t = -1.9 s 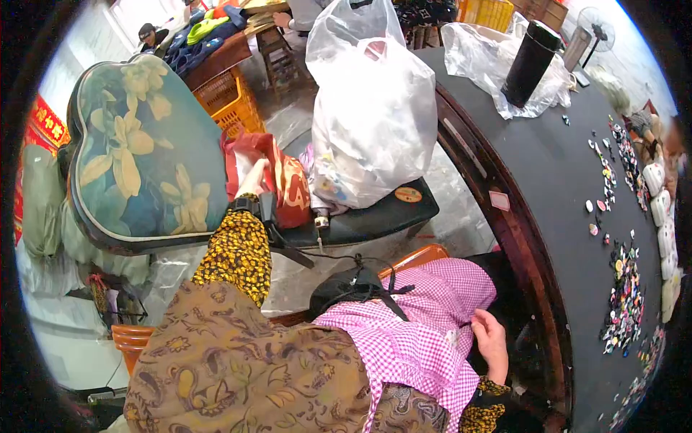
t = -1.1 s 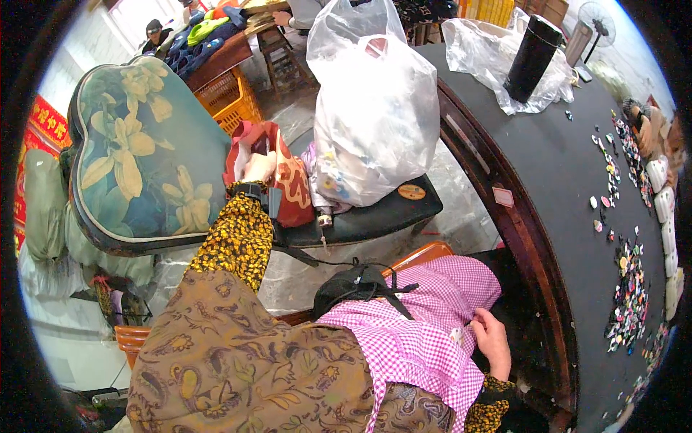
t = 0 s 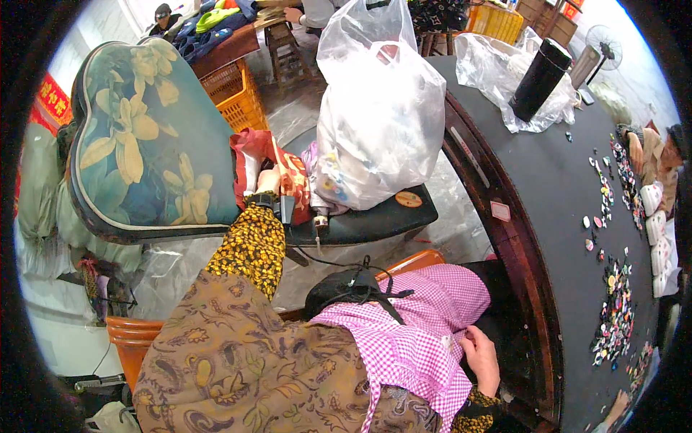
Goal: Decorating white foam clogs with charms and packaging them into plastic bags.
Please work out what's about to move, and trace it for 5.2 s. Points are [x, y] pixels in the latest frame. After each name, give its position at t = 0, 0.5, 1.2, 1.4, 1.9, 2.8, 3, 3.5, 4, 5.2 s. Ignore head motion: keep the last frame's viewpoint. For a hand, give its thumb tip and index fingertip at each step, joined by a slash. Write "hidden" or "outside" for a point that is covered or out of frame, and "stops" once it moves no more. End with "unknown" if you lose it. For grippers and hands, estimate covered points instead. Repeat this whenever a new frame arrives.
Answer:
red patterned bag: [272, 176] [258, 166] [268, 163] [271, 154] [281, 186] hidden hidden hidden hidden hidden
green woven sack: hidden hidden hidden [447, 429] [447, 429] [447, 429] [447, 429] [405, 427] [417, 414] [408, 410]
left hand: [278, 160]/[276, 172] [311, 144]/[299, 136] [377, 170]/[367, 167] [314, 185]/[307, 176] [287, 167]/[277, 158] [549, 251]/[560, 249] [539, 217]/[549, 216] [545, 212]/[548, 210] [520, 375]/[527, 385] [471, 365]/[480, 368]
right hand: [462, 341]/[469, 327] [481, 354]/[489, 339] outside/[569, 420] outside unknown

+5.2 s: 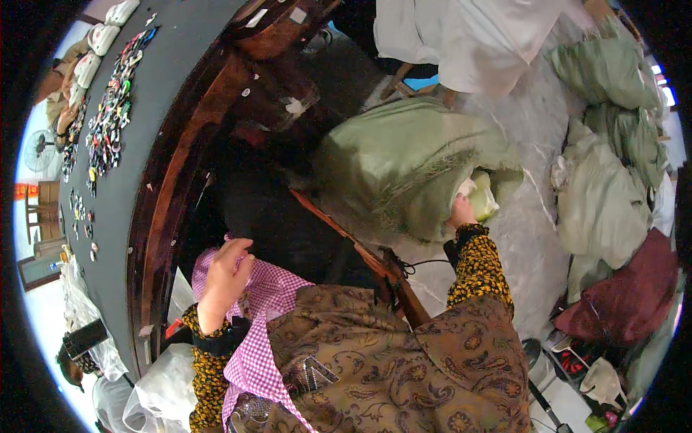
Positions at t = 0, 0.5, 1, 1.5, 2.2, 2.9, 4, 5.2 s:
green woven sack: [411, 165] [411, 161] [424, 161] [416, 155] [391, 161] [406, 181] [405, 166] [379, 142]
clear plastic shoe bag: [457, 188] [457, 188] [457, 188] [419, 190] [423, 195] [130, 28] [110, 113] [110, 113]
white clog with pink flower charm: hidden hidden hidden hidden hidden [121, 74] [84, 136] [84, 136]
left hand: [248, 257]/[247, 239] [264, 241]/[264, 223] [332, 207]/[346, 178] [344, 199]/[348, 181] [351, 198]/[358, 187] [340, 210]/[352, 202] [315, 201]/[327, 196] [313, 182]/[323, 179]
right hand: [447, 220]/[452, 200] [426, 198]/[426, 184] [335, 200]/[332, 183] [354, 192]/[344, 178] [429, 198]/[423, 174] unknown

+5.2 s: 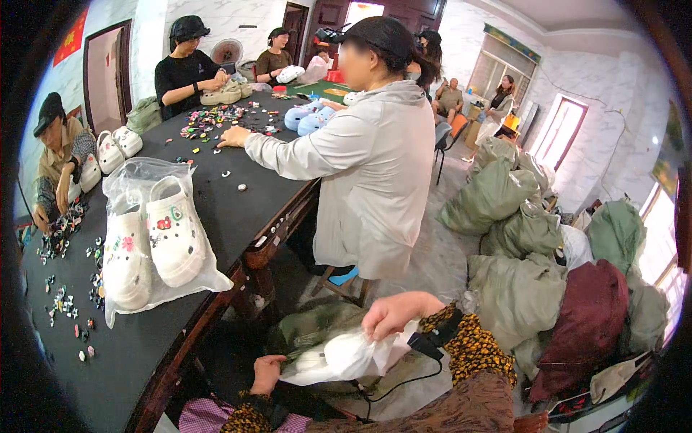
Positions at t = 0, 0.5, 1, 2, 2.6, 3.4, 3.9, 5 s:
green woven sack: [319, 330] [353, 353] [327, 354] [338, 354] [343, 353] [324, 321] [328, 326] [327, 333]
bagged pair of white clogs: [344, 355] [212, 249] [113, 163] hidden hidden hidden [102, 222] [102, 222]
bagged pair of lime green clogs: hidden hidden hidden [390, 369] [395, 371] [304, 323] [299, 328] [299, 328]
left hand: [275, 361]/[282, 359] [280, 364]/[288, 361] [283, 366]/[290, 363] [276, 375]/[284, 368] [281, 371]/[290, 366] [249, 351]/[256, 345] [237, 362]/[241, 357] unknown
right hand: [376, 342]/[377, 343] [314, 120]/[312, 129] [144, 150]/[145, 146] [392, 358]/[395, 348] [405, 371]/[410, 366] [294, 331]/[291, 322] [370, 347]/[373, 338] [272, 324]/[263, 304]

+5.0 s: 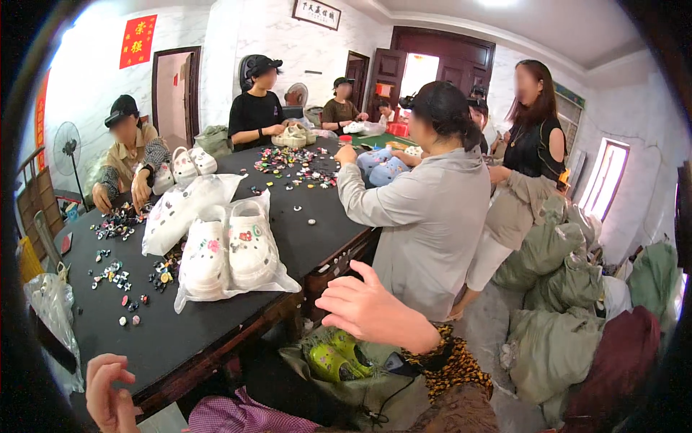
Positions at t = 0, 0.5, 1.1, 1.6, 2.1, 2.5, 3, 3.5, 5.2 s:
left hand: [120, 385]/[120, 361] [86, 400]/[80, 376] [142, 425]/[134, 402] outside/[224, 401] [233, 424]/[221, 395] [173, 426]/[160, 404] unknown
right hand: [327, 325]/[323, 307] [322, 338]/[316, 314] [248, 416]/[243, 397] outside outside/[247, 432] [294, 391]/[276, 374] [356, 311]/[329, 296] [302, 329]/[278, 312] [311, 346]/[301, 292]

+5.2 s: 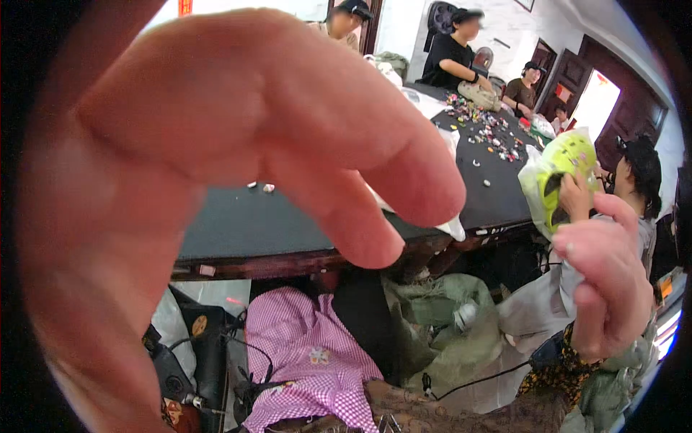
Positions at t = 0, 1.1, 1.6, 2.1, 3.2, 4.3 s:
clear plastic shoe bag: [446, 216] [446, 216] [446, 216] [402, 169] [362, 193] [356, 198]
white clog with red and green charms: [431, 175] [431, 175] [431, 175] [432, 173] [362, 205] [333, 212]
white clog with pink flower charm: [381, 162] [381, 162] [381, 162] [386, 164] [341, 160] [320, 158]

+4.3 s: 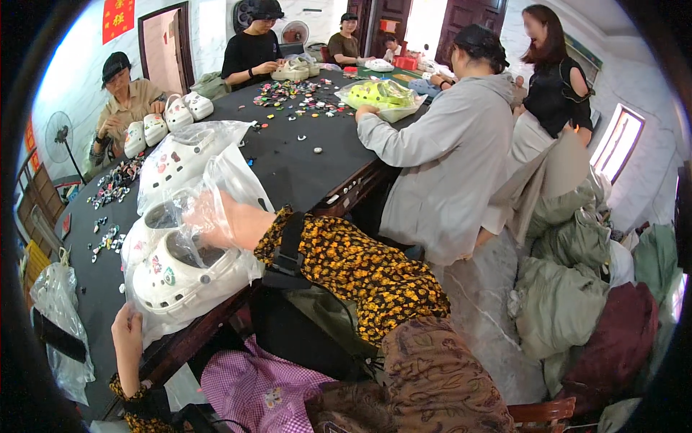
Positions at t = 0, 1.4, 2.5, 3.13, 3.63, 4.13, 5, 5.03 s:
clear plastic shoe bag: [195, 249] [152, 285] [89, 320] stops
white clog with red and green charms: [189, 273] [205, 296] [224, 219] [150, 260] [145, 314] [150, 315] [110, 282] [109, 280]
white clog with pink flower charm: [157, 229] [124, 264] [166, 174] [118, 214] [127, 274] [151, 259] [135, 260] [135, 260]
left hand: [134, 316]/[129, 304] [70, 310]/[75, 301] [101, 318]/[75, 291] [127, 341]/[126, 317] [137, 329]/[110, 312] [127, 320]/[109, 288] [89, 275]/[93, 253] [88, 272]/[93, 249]
right hand: [200, 235]/[197, 224] [244, 234]/[228, 225] [273, 194]/[266, 179] [174, 231]/[180, 214] [170, 269]/[156, 257] [180, 243]/[176, 238] [145, 141]/[138, 138] [145, 112]/[139, 109]

